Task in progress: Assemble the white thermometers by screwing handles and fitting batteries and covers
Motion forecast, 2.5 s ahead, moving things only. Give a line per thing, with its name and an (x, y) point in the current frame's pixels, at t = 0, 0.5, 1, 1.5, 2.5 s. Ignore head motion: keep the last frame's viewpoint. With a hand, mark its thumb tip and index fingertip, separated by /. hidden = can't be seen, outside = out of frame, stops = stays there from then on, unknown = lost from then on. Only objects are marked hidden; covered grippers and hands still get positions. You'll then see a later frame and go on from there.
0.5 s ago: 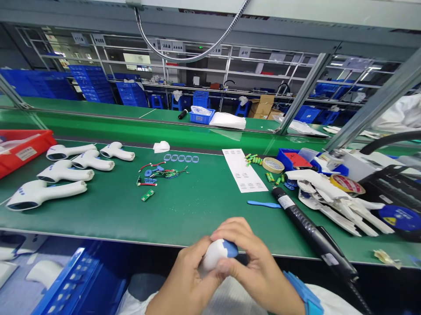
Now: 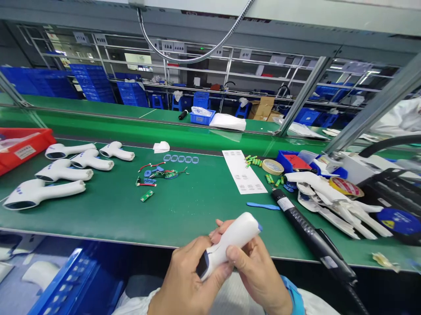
white thermometer gun: (228, 242) (235, 228) (237, 221) (224, 219) (221, 217)
blue battery cover: (259, 227) (271, 223) (281, 230) (252, 228) (253, 229)
black electric screwdriver: (311, 234) (311, 234) (311, 234) (311, 234) (367, 207)
left hand: (225, 264)/(223, 250) (228, 238)/(228, 226) (215, 224)/(223, 212) (209, 218)/(220, 212) (240, 228)/(249, 228)
right hand: (228, 247)/(221, 231) (232, 233)/(230, 219) (258, 235)/(249, 213) (336, 224)/(299, 219) outside/(358, 176)

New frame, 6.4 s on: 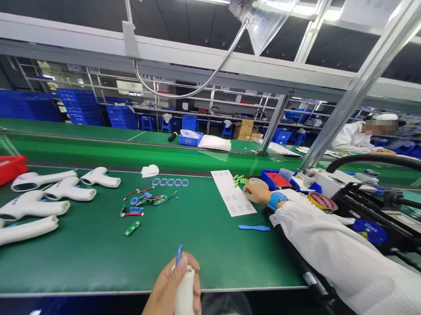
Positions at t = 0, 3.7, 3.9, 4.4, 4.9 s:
white thermometer gun: (185, 291) (177, 162) stops
white thermometer gun: hidden hidden outside outside (197, 245)
right hand: (239, 192)/(240, 190) (194, 185)/(194, 180) unknown

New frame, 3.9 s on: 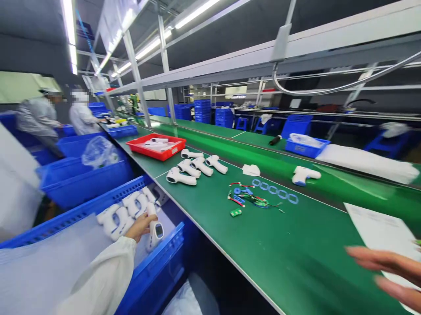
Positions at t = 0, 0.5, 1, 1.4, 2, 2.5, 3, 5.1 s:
white thermometer gun: (154, 226) (195, 229) (317, 281) (327, 279) (339, 283) (338, 284) (338, 283) (337, 202)
blue battery cover: hidden (175, 198) outside outside outside outside outside hidden
left hand: (158, 210)/(158, 213) (197, 217)/(193, 218) outside outside outside outside outside outside/(405, 236)

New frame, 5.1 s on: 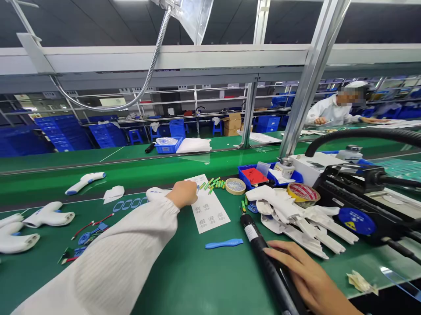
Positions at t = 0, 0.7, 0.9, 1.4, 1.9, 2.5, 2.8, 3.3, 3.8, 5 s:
black electric screwdriver: (270, 267) (259, 290) stops
white thermometer gun: (160, 195) (144, 288) (147, 285) (148, 275) (147, 275) (145, 277) (126, 282) (131, 257) (155, 194) (154, 180)
blue battery cover: hidden (198, 284) (199, 291) (193, 278) (191, 272) (190, 274) (187, 268) stops
blue plastic pry tool: (224, 244) (211, 257) (208, 275) (203, 267) (207, 256) (210, 245) (212, 241) (242, 233) stops
left hand: (196, 198)/(193, 193) (183, 294)/(186, 268) (182, 300)/(187, 271) (186, 298)/(184, 272) (185, 285)/(183, 270) (186, 284)/(183, 269) (170, 272)/(167, 254) (95, 233)/(118, 231) (108, 275)/(128, 270) (106, 276)/(123, 276)
right hand: (292, 264)/(266, 252) (211, 260)/(212, 265) (200, 279)/(202, 285) (185, 272)/(190, 278) (187, 265)/(188, 272) (184, 265)/(185, 268) (205, 253)/(206, 258) (152, 268)/(140, 237) (161, 191)/(163, 174) (162, 190)/(161, 179)

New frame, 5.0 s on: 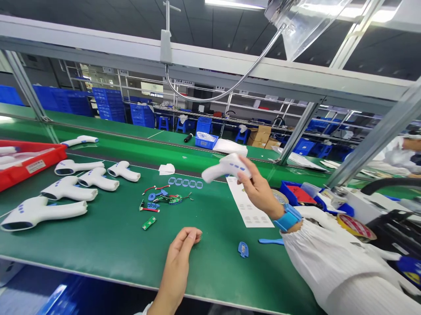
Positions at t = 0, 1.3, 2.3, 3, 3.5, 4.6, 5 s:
white thermometer gun: (226, 168) (222, 202) (222, 210) (227, 174) (217, 171) (226, 168) (217, 183)
left hand: (196, 229)/(201, 234) (227, 226)/(217, 205) (222, 233)/(221, 226) (198, 212)/(194, 195) (189, 207)/(191, 197) (189, 210)/(192, 200) (190, 210)/(192, 200)
right hand: (236, 178)/(229, 168) (221, 217)/(218, 191) (216, 235)/(218, 222) (235, 173)/(237, 157) (223, 174)/(223, 160) (233, 176)/(232, 160) (229, 181)/(227, 163)

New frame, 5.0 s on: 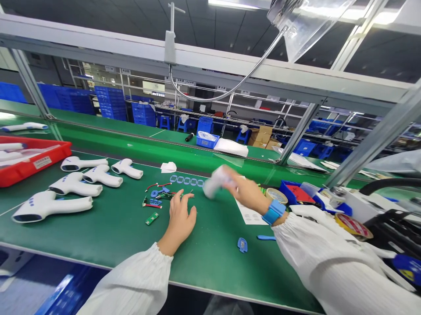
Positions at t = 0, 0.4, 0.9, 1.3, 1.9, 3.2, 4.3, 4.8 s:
white thermometer gun: (218, 181) (221, 186) (217, 193) (219, 201) (227, 214) (215, 292) hidden hidden
blue battery cover: (242, 244) (242, 244) (242, 244) (242, 244) (242, 244) (243, 276) hidden hidden
left hand: (191, 207)/(194, 197) (197, 206)/(194, 195) (220, 215)/(212, 200) (222, 230)/(219, 213) (223, 232)/(221, 208) (232, 313)/(226, 277) unknown
right hand: (230, 179)/(228, 162) (227, 186)/(224, 171) (215, 209)/(212, 191) (216, 220)/(215, 214) (224, 227)/(218, 219) (244, 274)/(235, 267) unknown

